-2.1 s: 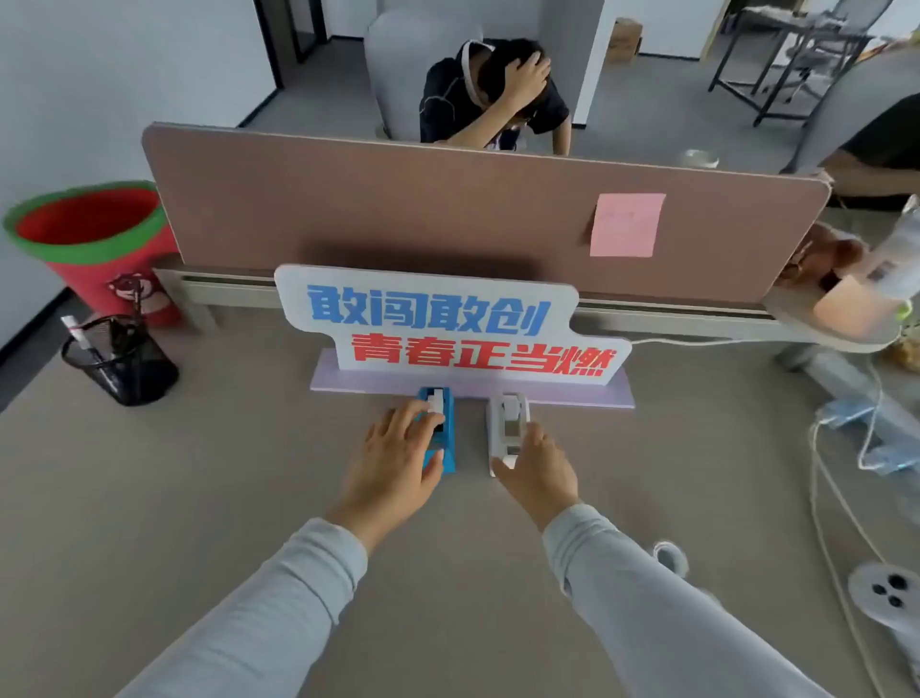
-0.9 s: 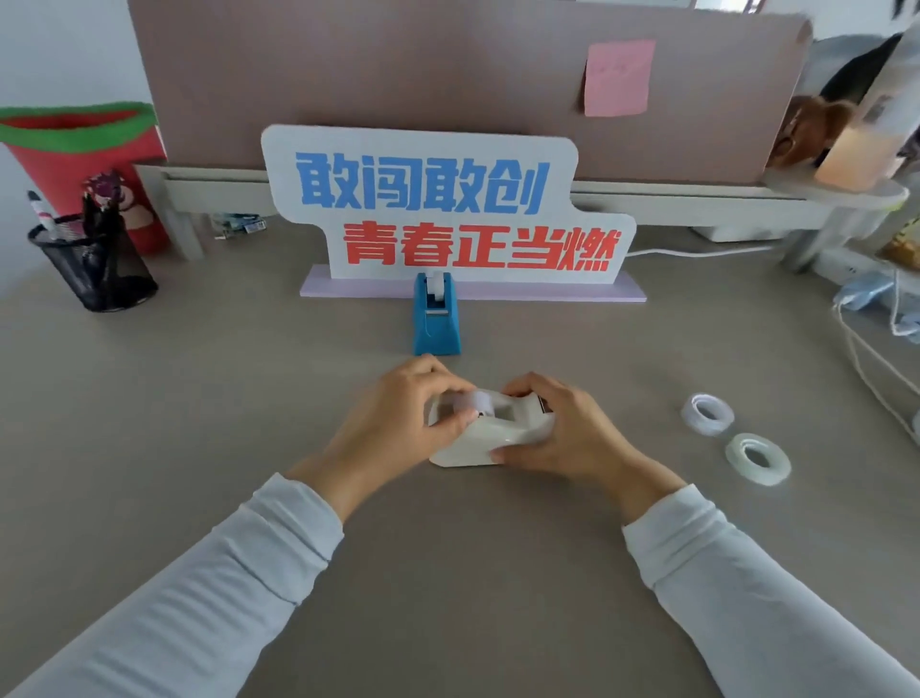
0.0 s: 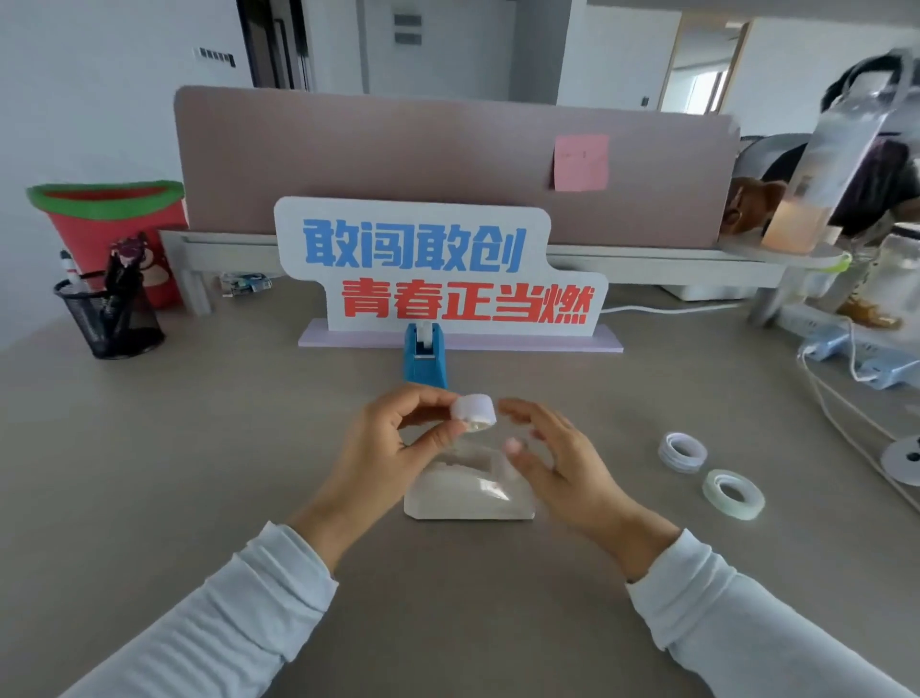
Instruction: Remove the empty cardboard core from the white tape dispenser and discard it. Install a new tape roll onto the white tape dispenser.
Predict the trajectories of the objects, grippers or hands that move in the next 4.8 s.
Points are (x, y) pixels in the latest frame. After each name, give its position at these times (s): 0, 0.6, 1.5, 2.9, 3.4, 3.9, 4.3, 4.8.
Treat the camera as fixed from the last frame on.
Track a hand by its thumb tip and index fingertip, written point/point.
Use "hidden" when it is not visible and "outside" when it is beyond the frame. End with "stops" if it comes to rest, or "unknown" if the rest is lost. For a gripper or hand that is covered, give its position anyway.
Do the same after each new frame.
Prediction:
wide white empty tape core: (473, 412) (500, 469) (540, 475) (613, 475) (613, 475) (613, 475) (613, 475) hidden
clear tape roll: (733, 494) (733, 494) (733, 494) (711, 473) (591, 420) (489, 424) (487, 426) (487, 432)
cream plastic spindle: (471, 423) (498, 473) (484, 457) (628, 451) (520, 416) (485, 423) (484, 426) (483, 432)
left hand: (468, 427)/(469, 401) (491, 478)/(491, 454) (489, 471)/(491, 430) (624, 462)/(623, 415) (514, 421)/(525, 392) (475, 428)/(480, 402) (471, 434)/(472, 400) (477, 440)/(484, 397)
right hand: (492, 446)/(491, 405) (507, 471)/(499, 457) (531, 464)/(517, 439) (678, 477)/(709, 454) (552, 444)/(581, 379) (459, 458)/(490, 383) (491, 425)/(493, 386) (499, 429)/(495, 408)

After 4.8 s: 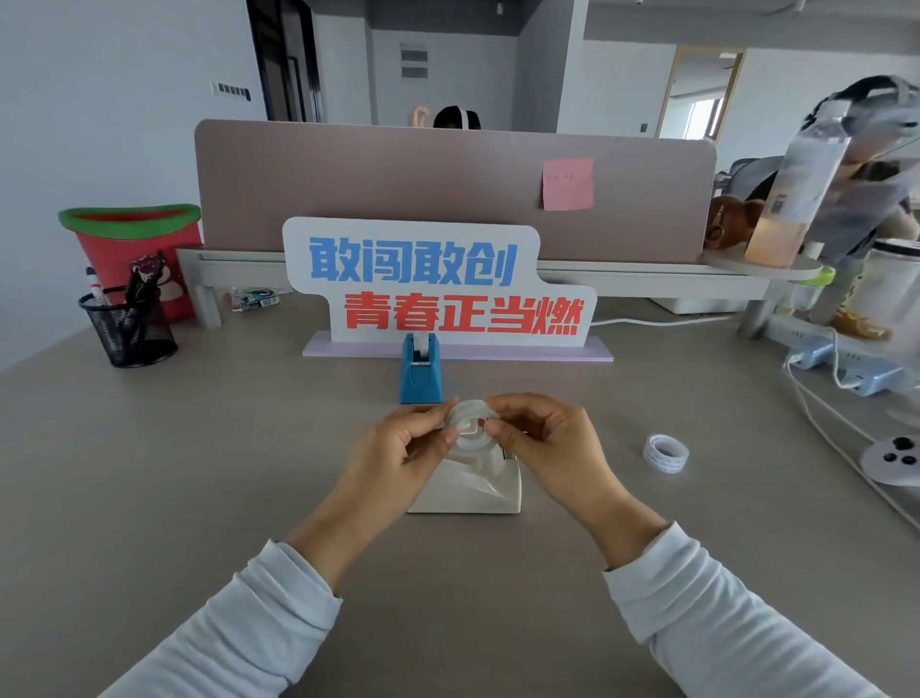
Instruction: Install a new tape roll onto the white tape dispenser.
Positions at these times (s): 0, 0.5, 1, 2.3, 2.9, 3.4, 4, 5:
clear tape roll: (471, 426) (472, 426) (470, 427) (460, 430) (457, 420) (452, 429) stops
cream plastic spindle: (469, 427) (470, 429) (471, 432) (463, 439) (458, 430) (456, 439) (451, 427) (453, 441)
left hand: (462, 433)/(469, 395) (461, 436)/(476, 408) (461, 432)/(468, 405) (461, 449)/(462, 413) (453, 436)/(458, 400) (457, 435)/(459, 396) (448, 427)/(453, 392) (455, 444)/(457, 386)
right hand: (485, 425)/(481, 406) (485, 423)/(481, 403) (484, 425)/(478, 404) (474, 435)/(470, 417) (472, 442)/(466, 416) (468, 435)/(468, 385) (462, 454)/(466, 406) (472, 434)/(466, 420)

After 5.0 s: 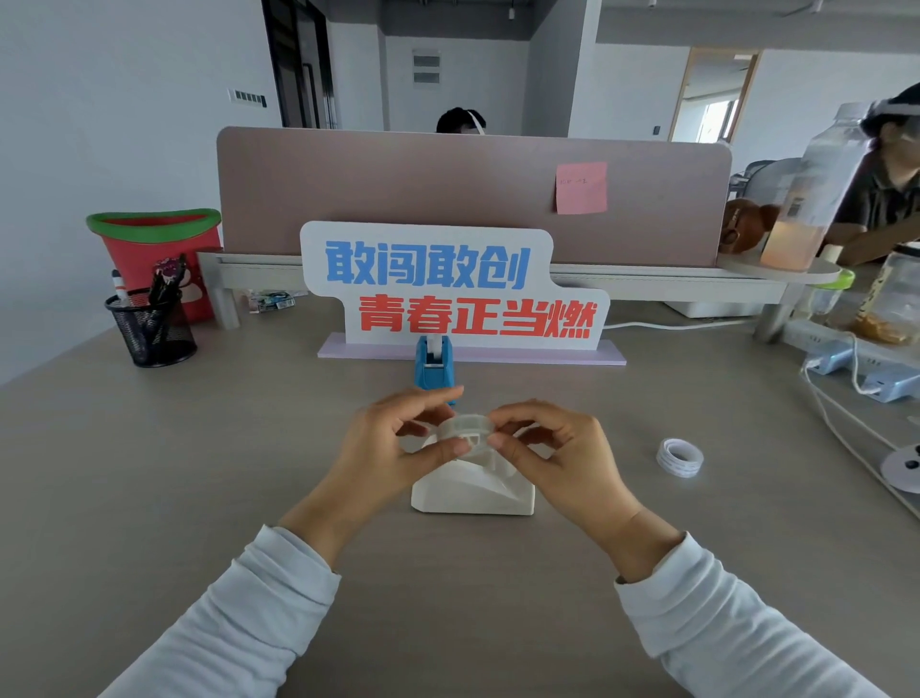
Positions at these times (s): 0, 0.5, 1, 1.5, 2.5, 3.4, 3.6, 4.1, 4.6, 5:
cream plastic spindle: (469, 442) (471, 447) (481, 423) (485, 418) (476, 403) (471, 406) (473, 409) (475, 450) stops
left hand: (470, 444)/(472, 387) (472, 449)/(480, 408) (483, 454)/(487, 417) (471, 447)/(480, 412) (476, 430)/(475, 405) (478, 428)/(473, 410) (482, 431)/(474, 410) (493, 451)/(482, 416) (487, 443)/(483, 422) (494, 452)/(483, 422)
right hand: (487, 435)/(482, 420) (487, 437)/(471, 414) (488, 441)/(493, 432) (507, 428)/(498, 426) (495, 419)/(496, 403) (502, 405)/(499, 412) (490, 419)/(494, 426) (493, 427)/(501, 421) (495, 425)/(501, 423) (496, 424)/(493, 417)

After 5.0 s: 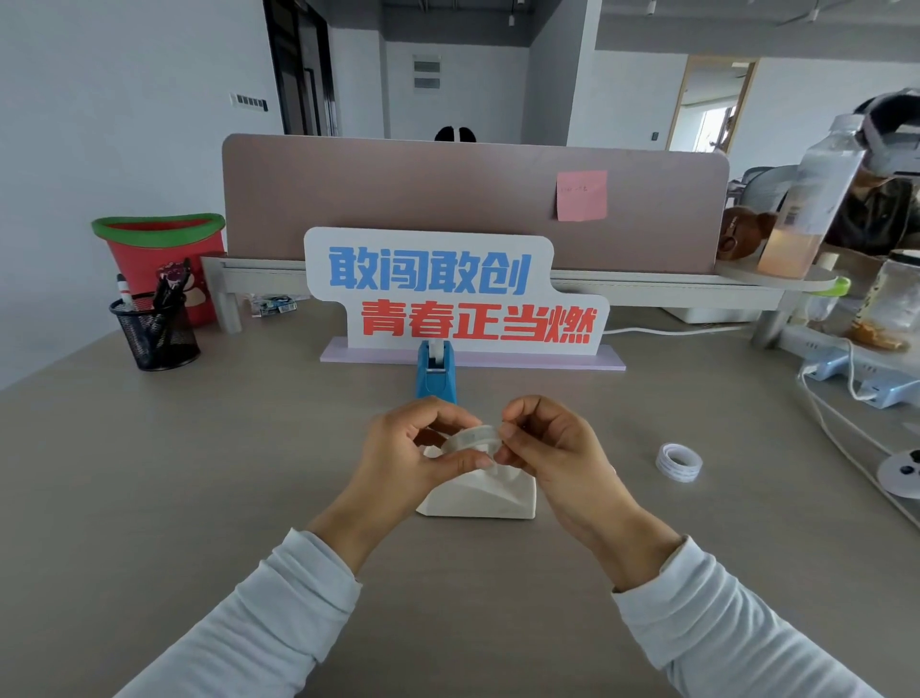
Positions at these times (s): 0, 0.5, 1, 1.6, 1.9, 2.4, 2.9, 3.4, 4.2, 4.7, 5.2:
clear tape roll: (471, 443) (472, 431) (463, 442) (462, 451) (461, 447) (462, 449) (457, 453) (458, 454) (456, 459) stops
cream plastic spindle: (476, 455) (475, 437) (462, 445) (461, 454) (461, 450) (462, 452) (457, 458) (457, 459) (458, 464) stops
left hand: (497, 456)/(486, 427) (478, 437)/(474, 403) (460, 438)/(468, 418) (463, 448)/(478, 425) (458, 445)/(473, 418) (464, 449)/(470, 429) (464, 454)/(467, 434) (460, 458)/(460, 442) (475, 483)/(481, 442) stops
right hand: (499, 429)/(496, 422) (500, 432)/(499, 428) (488, 442)/(486, 443) (489, 454)/(483, 451) (485, 451)/(486, 451) (488, 452)/(486, 450) (477, 453)/(479, 451) (477, 454)/(481, 452) (510, 444)/(511, 438) (529, 448)/(535, 439) (525, 459)/(532, 450)

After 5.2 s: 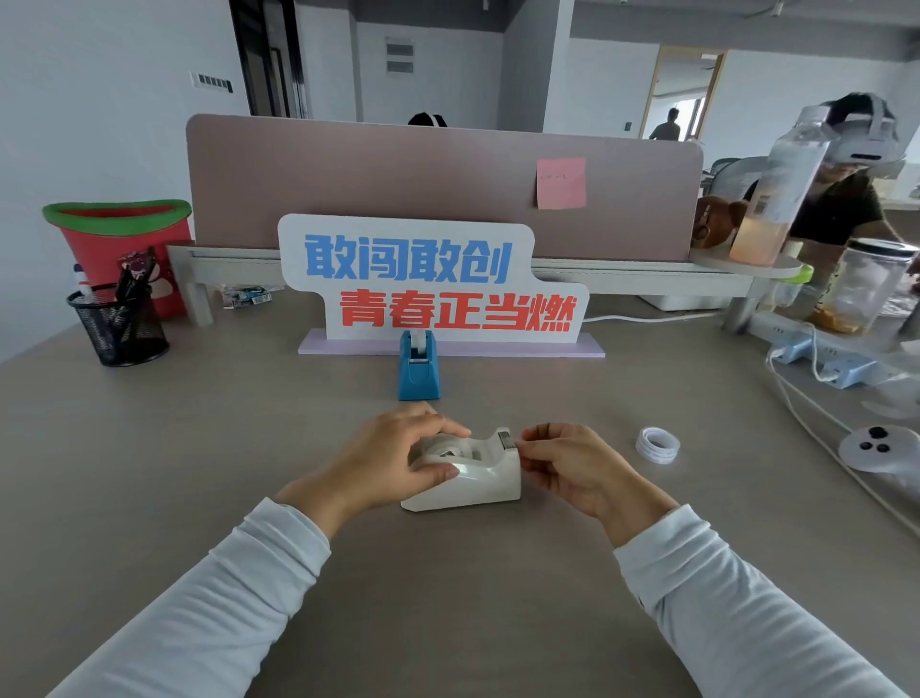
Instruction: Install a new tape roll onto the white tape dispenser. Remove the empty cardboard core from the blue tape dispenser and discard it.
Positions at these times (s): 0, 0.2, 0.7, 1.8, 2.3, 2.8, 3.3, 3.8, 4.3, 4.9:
white tape dispenser: (466, 475) (466, 475) (466, 475) (485, 383) (495, 365) stops
blue tape dispenser: (418, 367) (418, 367) (418, 367) (418, 367) (418, 367) (403, 390) (463, 475) (463, 491) (474, 489) (474, 489)
clear tape roll: (446, 452) (444, 452) (447, 450) (492, 362) (495, 344) stops
thin empty tape core: (418, 340) (418, 340) (418, 340) (418, 340) (418, 340) (402, 360) (443, 439) (443, 456) (446, 442) (481, 429)
white plastic spindle: hidden hidden hidden hidden hidden hidden hidden hidden (454, 453) (480, 441)
left hand: (461, 469)/(472, 428) (461, 468)/(472, 428) (463, 483)/(464, 409) (422, 417)/(419, 390) (384, 386)/(386, 369) (369, 410)/(371, 393) (441, 474)/(424, 408) (450, 501)/(443, 446) (458, 453)/(453, 427) (474, 444)/(477, 424)
right hand: (511, 447)/(517, 438) (510, 448)/(520, 441) (502, 423)/(498, 413) (474, 394)/(508, 363) (423, 355)/(431, 318) (410, 401)/(426, 381) (494, 482)/(493, 464) (443, 445)/(443, 444) (454, 433)/(445, 426) (486, 430)/(480, 419)

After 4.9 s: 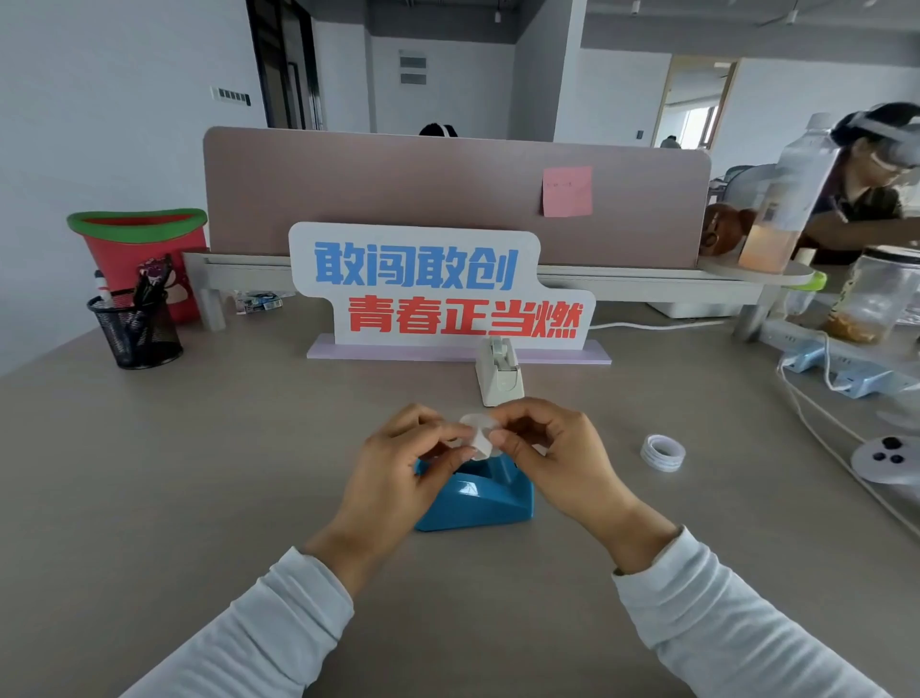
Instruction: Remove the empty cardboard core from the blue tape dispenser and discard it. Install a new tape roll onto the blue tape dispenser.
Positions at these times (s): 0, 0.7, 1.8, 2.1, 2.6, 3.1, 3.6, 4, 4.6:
white tape roll: (663, 452) (663, 452) (654, 452) (625, 421) (492, 414) (478, 412) (478, 421) (477, 424) (477, 432)
thin empty tape core: (480, 432) (532, 416) (618, 507) (618, 507) hidden hidden hidden hidden hidden
white plastic spindle: (480, 445) (497, 420) (603, 418) (583, 422) (480, 426) (471, 421) (472, 434) stops
left hand: (474, 447)/(477, 427) (512, 436)/(500, 396) (604, 431)/(608, 396) (591, 442)/(581, 409) (483, 447)/(478, 421) (467, 438)/(468, 406) (466, 437)/(469, 419) (471, 438)/(454, 405) (475, 440)/(469, 408)
right hand: (487, 434)/(480, 422) (541, 406)/(532, 403) (649, 464)/(648, 438) (634, 416)/(622, 414) (506, 403)/(489, 404) (466, 443)/(469, 390) (477, 438)/(473, 395) (481, 432)/(477, 399) (484, 433)/(478, 406)

